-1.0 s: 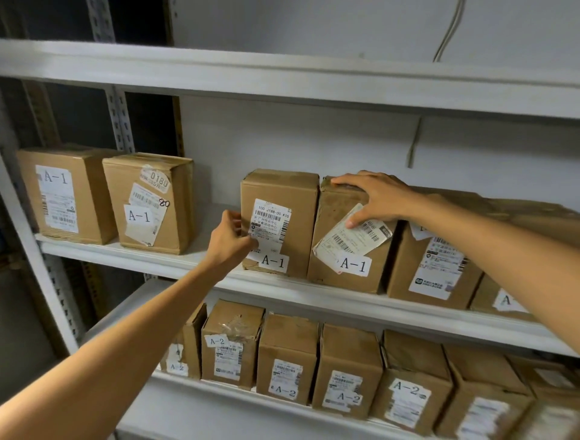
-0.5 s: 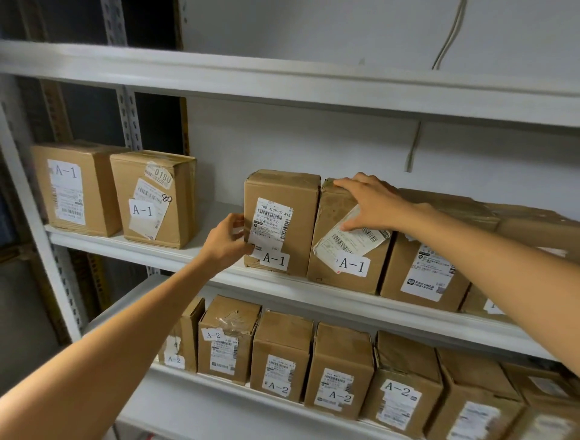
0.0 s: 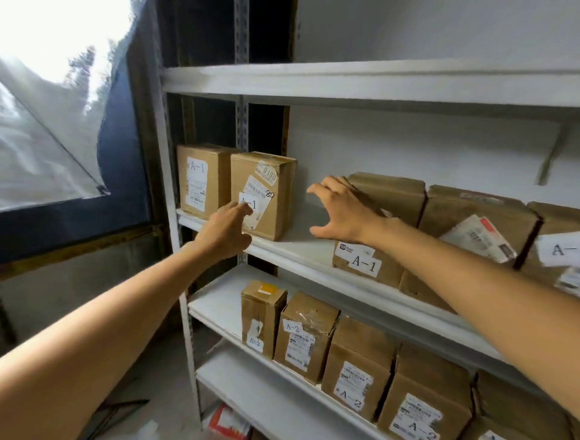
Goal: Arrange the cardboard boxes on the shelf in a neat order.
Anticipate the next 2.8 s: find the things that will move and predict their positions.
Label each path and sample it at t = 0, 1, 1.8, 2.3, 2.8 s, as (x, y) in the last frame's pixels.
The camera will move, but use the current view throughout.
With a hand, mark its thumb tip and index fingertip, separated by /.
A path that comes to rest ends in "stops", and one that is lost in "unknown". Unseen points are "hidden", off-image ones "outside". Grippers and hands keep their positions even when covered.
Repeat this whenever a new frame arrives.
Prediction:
cardboard box with upright A-1 shipping label: (205, 181) (203, 181) (220, 185) (238, 190) (255, 193)
A-1 cardboard box marked 80: (262, 195) (254, 194) (263, 194) (285, 201) (305, 207)
left hand: (246, 234)/(251, 208) (198, 187)/(183, 168) (206, 190)/(208, 175) (225, 195)/(228, 179) (243, 198)/(247, 185)
right hand: (309, 228)/(309, 192) (242, 179)/(243, 153) (259, 188)/(256, 154) (285, 193)/(278, 156) (304, 197)/(298, 158)

